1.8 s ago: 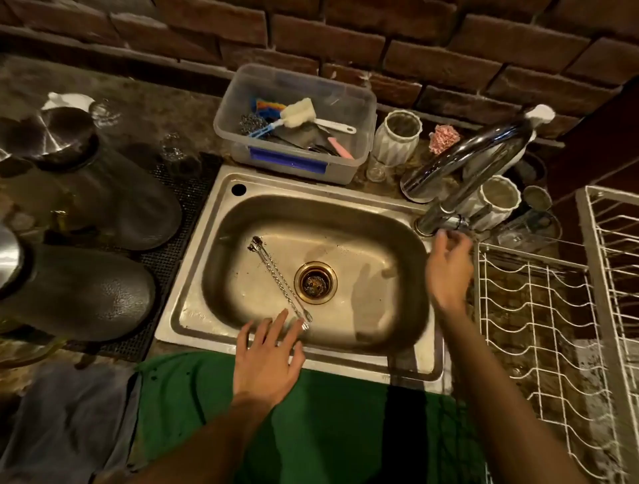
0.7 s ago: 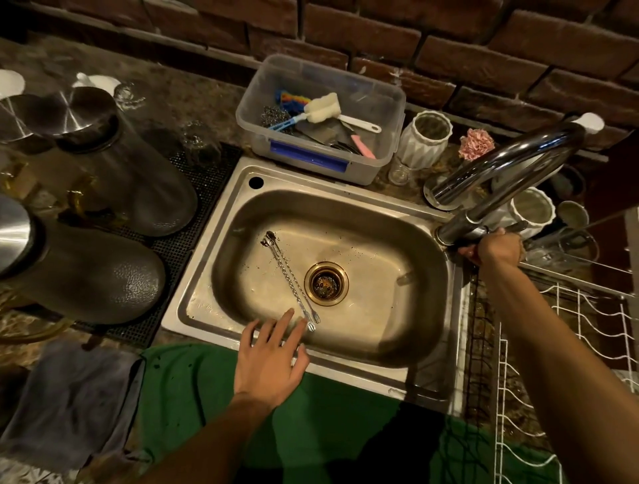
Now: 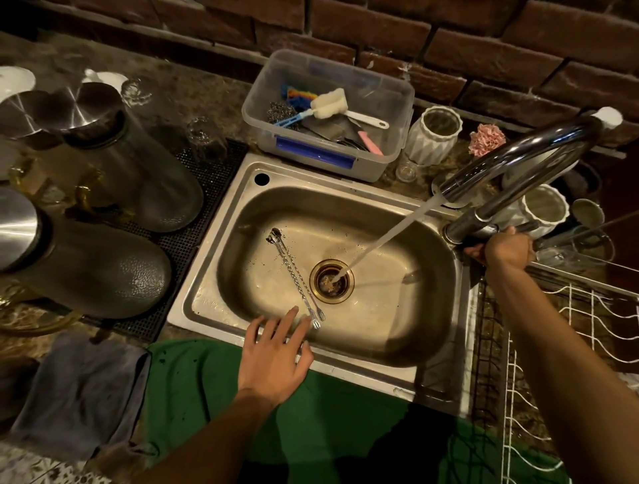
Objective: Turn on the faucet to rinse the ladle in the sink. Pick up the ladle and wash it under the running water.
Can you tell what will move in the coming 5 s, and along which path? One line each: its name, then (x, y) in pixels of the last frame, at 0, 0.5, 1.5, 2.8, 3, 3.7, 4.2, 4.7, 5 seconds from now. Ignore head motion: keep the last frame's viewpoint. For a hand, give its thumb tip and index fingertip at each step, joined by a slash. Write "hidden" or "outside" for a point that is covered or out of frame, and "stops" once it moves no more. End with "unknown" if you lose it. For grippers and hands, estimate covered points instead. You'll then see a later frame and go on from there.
twisted metal bar spoon: (299, 276) (299, 276) (299, 276) (308, 273) (317, 274) (341, 288) (356, 300) (371, 316) (374, 320)
left hand: (305, 346)/(305, 320) (305, 344)/(304, 322) (285, 277)/(295, 276) (291, 263)/(297, 262) (308, 265)/(312, 260) (338, 279)/(345, 272) (343, 282)/(353, 273) (348, 277)/(356, 271) (355, 275)/(359, 269)
right hand: (513, 228)/(491, 240) (480, 240)/(482, 239) (315, 296)/(309, 302) (311, 277)/(310, 286) (318, 274)/(317, 280) (341, 294)/(343, 301) (362, 312)/(363, 319) (375, 327)/(375, 332) (381, 332)/(372, 337)

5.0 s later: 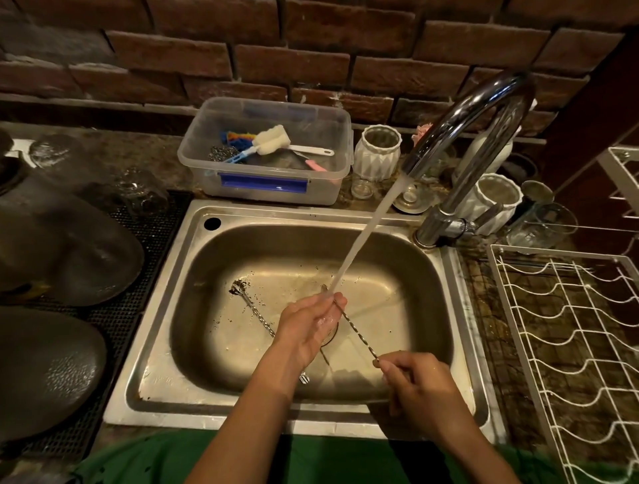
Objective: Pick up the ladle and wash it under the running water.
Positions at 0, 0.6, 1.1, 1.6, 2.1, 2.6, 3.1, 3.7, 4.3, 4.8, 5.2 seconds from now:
twisted metal bar spoon: (369, 349) (356, 360) (338, 318) (321, 277) (303, 257) (289, 258) (303, 274) (344, 312) (372, 344) (373, 357) (361, 338)
left hand: (335, 303)/(338, 296) (316, 295)/(319, 291) (325, 274)/(325, 269) (323, 266)/(323, 254) (299, 244)/(298, 231) (277, 244)/(277, 231) (294, 268)/(295, 251) (312, 284)/(323, 280) (320, 293)/(328, 287) (315, 292)/(319, 283) (312, 281)/(315, 274)
right hand: (381, 361)/(372, 370) (365, 373)/(357, 389) (348, 339)/(339, 347) (338, 284)/(319, 296) (343, 254)/(309, 271) (325, 292)/(313, 284) (335, 308)/(330, 295) (373, 339)/(359, 323) (404, 386)/(387, 367) (403, 373)/(395, 418) (397, 387)/(370, 378)

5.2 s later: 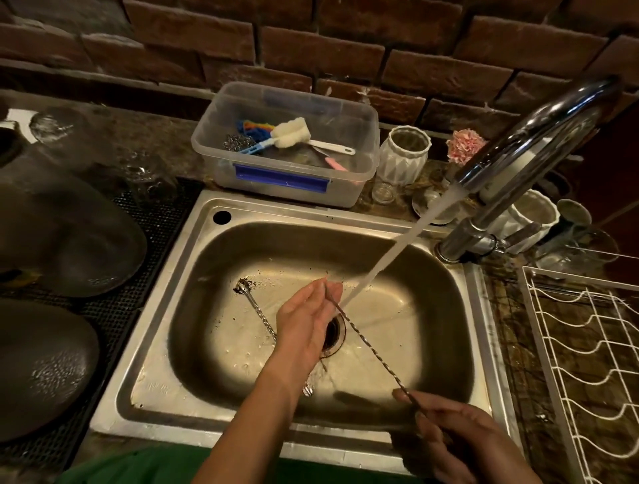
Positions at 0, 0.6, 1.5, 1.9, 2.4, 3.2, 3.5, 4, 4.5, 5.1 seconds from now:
twisted metal bar spoon: (384, 365) (360, 329) (357, 319) (359, 323) (366, 330) stops
twisted metal bar spoon: (272, 332) (272, 332) (272, 332) (272, 332) (268, 334) (282, 315) (307, 315) (335, 326) (353, 345) (370, 372)
left hand: (325, 290)/(329, 282) (341, 277)/(339, 268) (291, 318)/(302, 317) (264, 316)/(277, 316) (239, 317)/(253, 311) (272, 313)/(278, 311) (313, 305)/(311, 294) (331, 312)/(330, 305) (333, 318)/(340, 312) (332, 318)/(342, 314)
right hand: (421, 424)/(389, 408) (375, 359)/(357, 351) (361, 321)/(356, 322) (362, 323)/(363, 319) (269, 342)/(278, 335) (286, 329)/(288, 331) (311, 322)/(312, 327) (335, 331)/(334, 334) (355, 353)/(354, 358) (372, 381)/(367, 375)

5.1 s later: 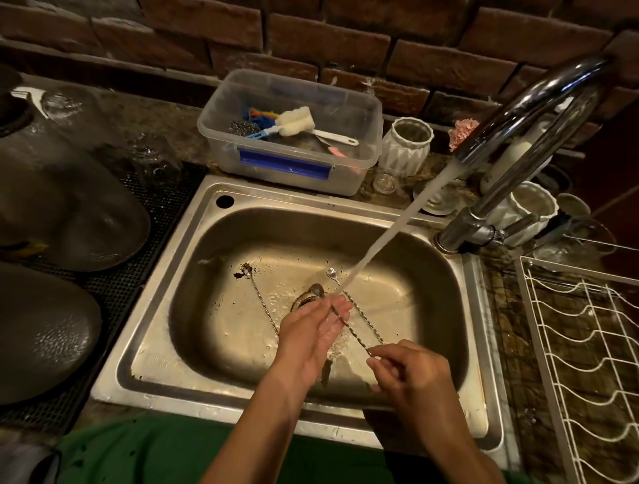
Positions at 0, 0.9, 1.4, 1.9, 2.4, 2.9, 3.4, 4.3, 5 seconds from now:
twisted metal bar spoon: (365, 349) (366, 350) (343, 301) (326, 259) (300, 233) (296, 235) (319, 268) (360, 315) (377, 330)
left hand: (330, 301)/(340, 298) (338, 284)/(338, 282) (337, 263)/(338, 255) (330, 248)/(331, 234) (295, 220)/(296, 207) (285, 223)/(289, 210) (305, 256)/(310, 244) (331, 279)/(340, 273) (353, 296)/(357, 292)
right hand: (367, 361)/(362, 356) (379, 369)/(369, 385) (348, 317)/(337, 320) (349, 260)/(324, 280) (360, 243)/(316, 266) (358, 243)/(320, 264) (350, 293)/(337, 294) (397, 367)/(385, 349) (389, 353)/(380, 331)

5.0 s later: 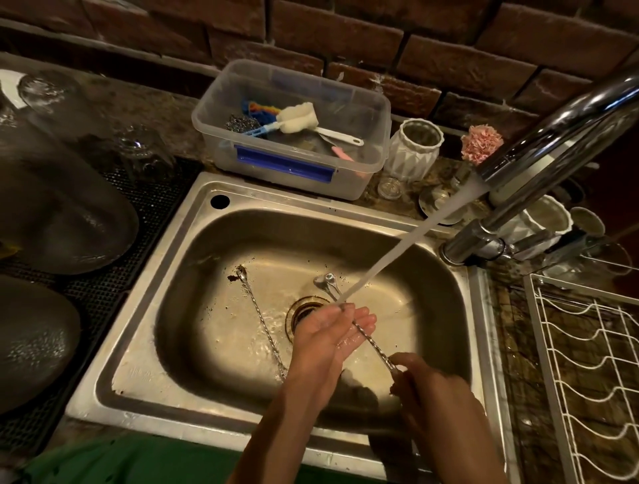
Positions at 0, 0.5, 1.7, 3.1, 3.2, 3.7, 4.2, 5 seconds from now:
twisted metal bar spoon: (377, 349) (353, 334) (360, 331) stops
twisted metal bar spoon: (265, 327) (265, 327) (259, 319) (332, 328) (335, 334) (352, 354) (370, 374) (360, 383)
left hand: (353, 310)/(357, 305) (338, 307)/(346, 307) (227, 327)/(241, 316) (326, 311)/(342, 313) (329, 312)/(343, 312) (330, 314)/(345, 313) (334, 311)/(347, 308) (324, 303)/(328, 299)
right hand: (390, 375)/(380, 350) (359, 341)/(353, 340) (255, 322)/(264, 325) (332, 336)/(330, 334) (332, 340)/(331, 341) (351, 362)/(347, 361) (369, 388)/(359, 363) (369, 396)/(350, 398)

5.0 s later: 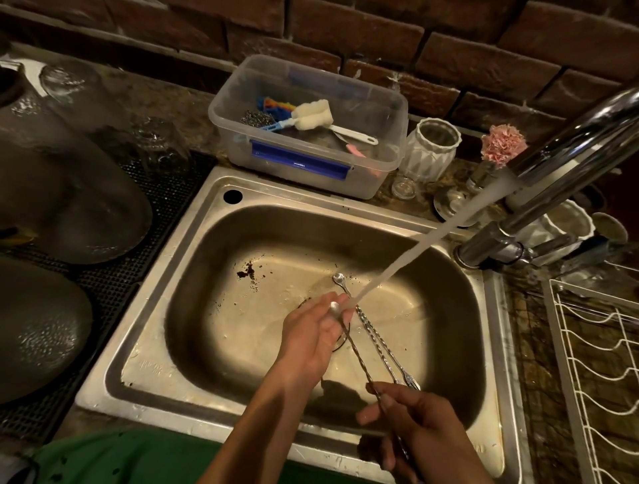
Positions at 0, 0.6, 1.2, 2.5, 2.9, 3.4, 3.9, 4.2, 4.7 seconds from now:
twisted metal bar spoon: (372, 384) (349, 323) (336, 279) (325, 282) (349, 314) (351, 332) (387, 332) (380, 334) (382, 334)
left hand: (335, 302)/(339, 298) (344, 285)/(350, 275) (340, 267)/(350, 266) (323, 274)/(336, 263) (346, 302)/(355, 298) (348, 321)/(355, 319) (331, 324)/(341, 321) (311, 328)/(322, 326) (306, 398)/(298, 370)
right hand: (380, 398)/(361, 399) (354, 334)/(335, 344) (342, 284)/(324, 292) (352, 329)/(339, 315) (364, 348)/(362, 340) (366, 364)/(358, 362) (402, 348)/(400, 352) (397, 345)/(396, 348) (468, 303)/(460, 300)

